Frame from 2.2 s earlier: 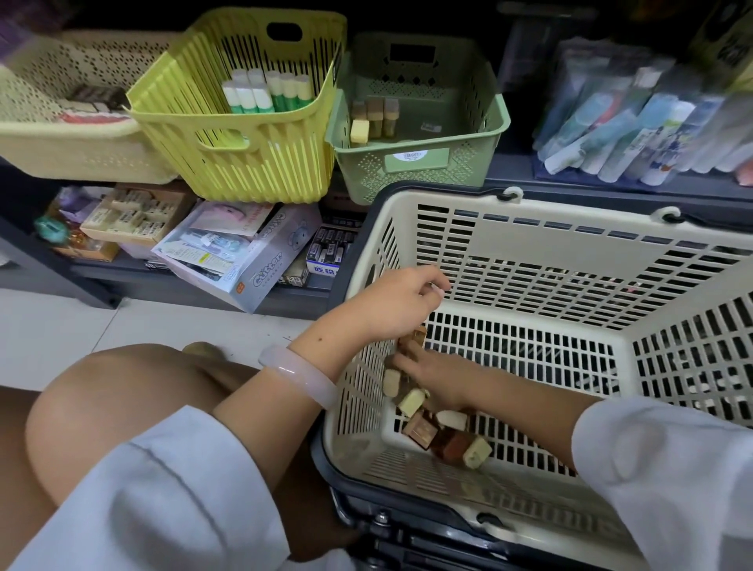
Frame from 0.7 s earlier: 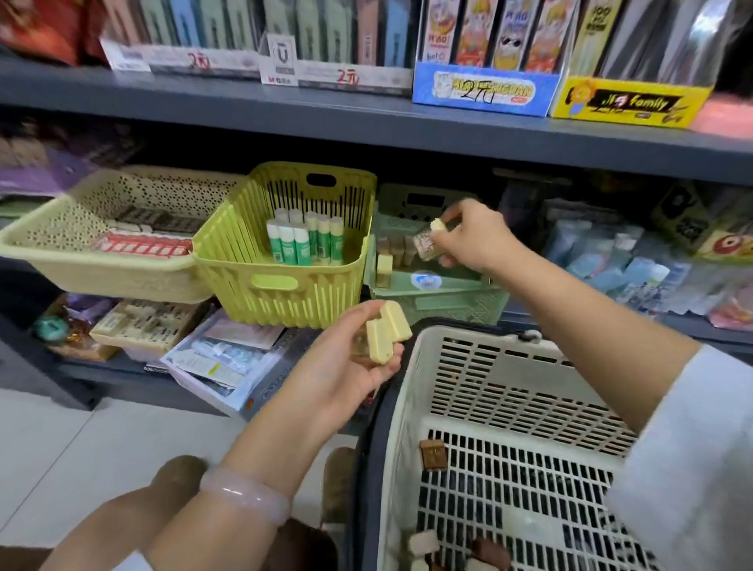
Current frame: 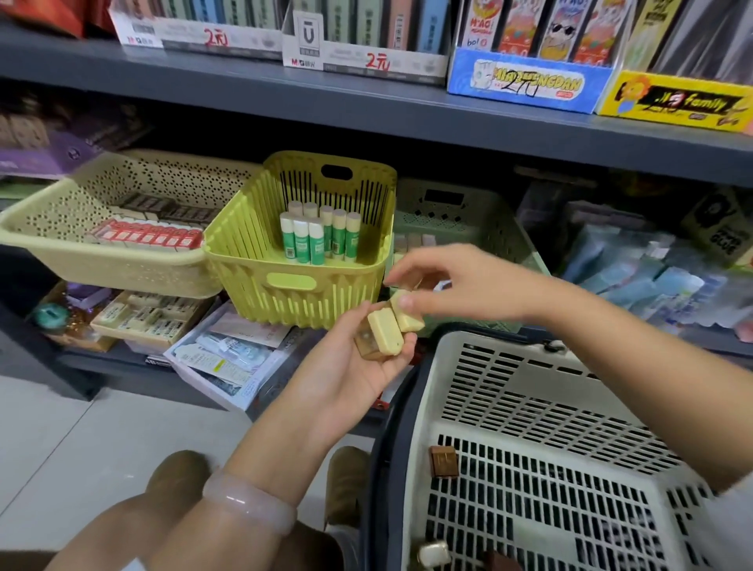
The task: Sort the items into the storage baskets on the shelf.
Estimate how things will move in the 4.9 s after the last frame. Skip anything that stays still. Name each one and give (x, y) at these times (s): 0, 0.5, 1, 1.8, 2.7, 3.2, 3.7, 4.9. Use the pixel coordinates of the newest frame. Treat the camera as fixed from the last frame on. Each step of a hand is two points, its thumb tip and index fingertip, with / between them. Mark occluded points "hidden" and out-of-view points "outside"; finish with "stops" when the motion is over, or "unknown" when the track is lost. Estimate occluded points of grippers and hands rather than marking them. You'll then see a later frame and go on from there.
small yellow-capped clear container: (430, 259) (416, 269) stops
small yellow-capped clear container: (405, 312) (443, 264) (439, 266) (432, 270) stops
small yellow-capped clear container: (379, 334) (377, 331) (386, 317) (446, 271) stops
small yellow-capped clear container: outside outside outside outside outside outside (505, 378) (475, 259)
small beige-capped clear container: (433, 554) (433, 554) (433, 554) (433, 554) (433, 554) hidden hidden (393, 345)
small amber-brown container: (444, 460) (444, 460) (444, 460) (444, 460) hidden hidden (531, 360) (422, 319)
left hand: (376, 298)/(400, 304) (368, 305)/(395, 312) (376, 314)/(389, 306) (369, 320)/(390, 312) (499, 420)/(498, 411) (494, 422)/(491, 413) (462, 339)/(484, 339) (417, 307)/(421, 311)
right hand: (392, 299)/(382, 289) (439, 250)/(450, 250) (401, 259)/(398, 271) (448, 253)/(449, 265) (439, 485)/(430, 443) outside/(406, 565) (486, 391)/(486, 369) (467, 251)/(483, 250)

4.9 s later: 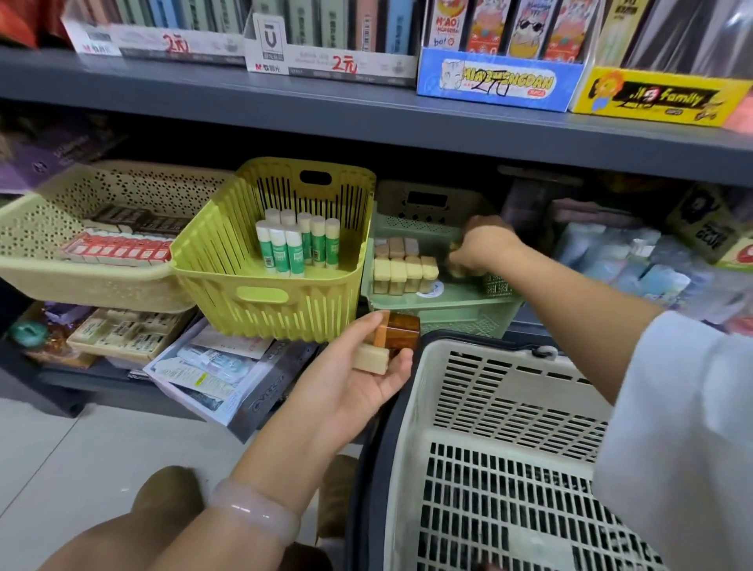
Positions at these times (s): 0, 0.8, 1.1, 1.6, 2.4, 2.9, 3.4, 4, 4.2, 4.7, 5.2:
small yellow-capped clear container: (458, 264) hidden hidden hidden (445, 275) stops
small beige-capped clear container: (372, 357) (376, 347) (366, 349) (359, 340) (437, 232) (428, 246) stops
small beige-capped clear container: outside outside outside outside outside outside outside (512, 502) (514, 465) (431, 386) (376, 355)
small amber-brown container: (398, 331) (397, 310) (404, 268) (379, 291) stops
small amber-brown container: outside outside outside outside outside outside outside (517, 481) (524, 444) (454, 273) (399, 292)
left hand: (391, 319)/(398, 321) (374, 297)/(399, 306) (362, 312)/(379, 321) (351, 313)/(366, 324) (378, 313)/(394, 314) (364, 332)/(387, 330) (473, 377)/(496, 388) (498, 463)/(497, 455) (493, 411)/(489, 402) (428, 351)/(434, 354) (369, 334)/(385, 343)
right hand: (450, 255)/(466, 253) (392, 322)/(370, 297) (399, 279)/(394, 255) (381, 298)/(380, 291) (443, 212)/(441, 214) (427, 227)/(426, 238) (484, 329)/(473, 345) outside/(464, 567) (487, 455)/(482, 423) (452, 259)/(464, 246) (403, 270)/(408, 284)

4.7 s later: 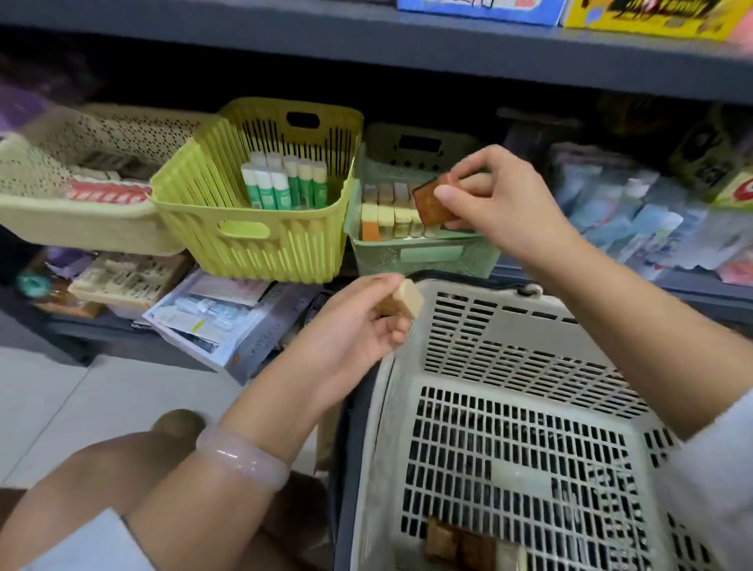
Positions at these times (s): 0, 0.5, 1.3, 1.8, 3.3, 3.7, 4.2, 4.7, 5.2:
small yellow-capped clear container: (511, 557) (511, 557) (511, 557) (511, 557) hidden hidden hidden (401, 328) (373, 321)
small beige-capped clear container: (400, 301) (348, 277) (436, 179) (429, 192) stops
small amber-brown container: (433, 202) (383, 230) stops
small amber-brown container: (441, 540) (441, 540) (441, 540) (441, 540) (417, 536) (413, 526) (413, 282) (377, 272) (386, 250)
small amber-brown container: (476, 552) (476, 552) (476, 552) (476, 552) hidden (451, 552) (445, 335) (393, 322) (349, 311)
left hand: (404, 277)/(412, 282) (347, 262)/(365, 274) (370, 262)/(391, 255) (408, 276)/(433, 274) (466, 358)/(490, 365) (465, 353)/(489, 360) (415, 282)/(467, 282) (377, 270)/(412, 273) (359, 260)/(381, 277)
right hand: (432, 189)/(445, 176) (389, 210)/(394, 224) (440, 173)/(451, 165) (466, 174)/(445, 180) (417, 549)/(414, 512) (420, 531)/(421, 510) (420, 298)/(421, 268) (367, 280)/(356, 240) (386, 231)/(381, 223)

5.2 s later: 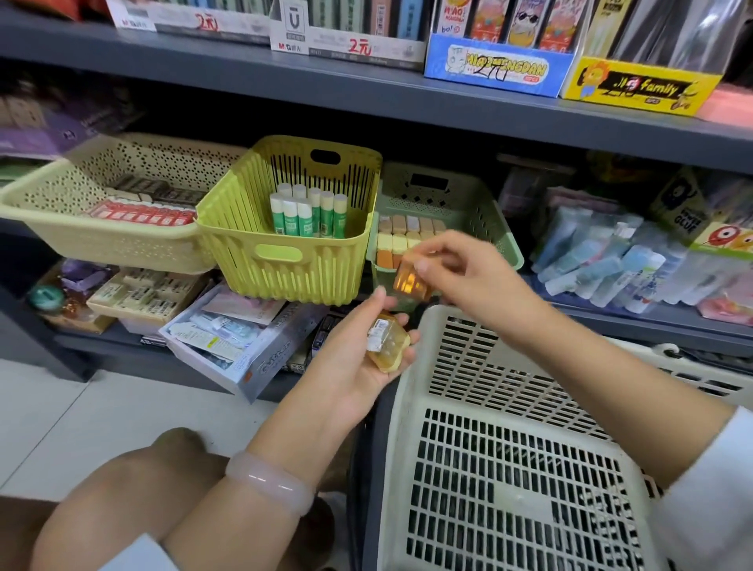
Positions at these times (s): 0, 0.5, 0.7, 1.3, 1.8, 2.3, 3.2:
small yellow-capped clear container: (387, 344) (357, 333) (357, 328) (361, 332) (354, 315) (366, 312) (463, 235)
small amber-brown container: (412, 278) (416, 261) stops
small amber-brown container: (376, 331) (340, 321) (342, 311) (406, 235) (448, 226) (432, 262) (429, 258)
left hand: (386, 285)/(405, 302) (351, 295)/(372, 301) (359, 294)/(372, 304) (354, 278)/(379, 296) (350, 293)/(375, 302) (368, 305)/(373, 299) (352, 300)/(371, 284)
right hand: (412, 261)/(407, 254) (410, 244)/(423, 250) (413, 209)/(413, 229) (404, 229)/(395, 206) (443, 212)/(435, 210) (434, 252)/(443, 265) (460, 224)/(476, 214)

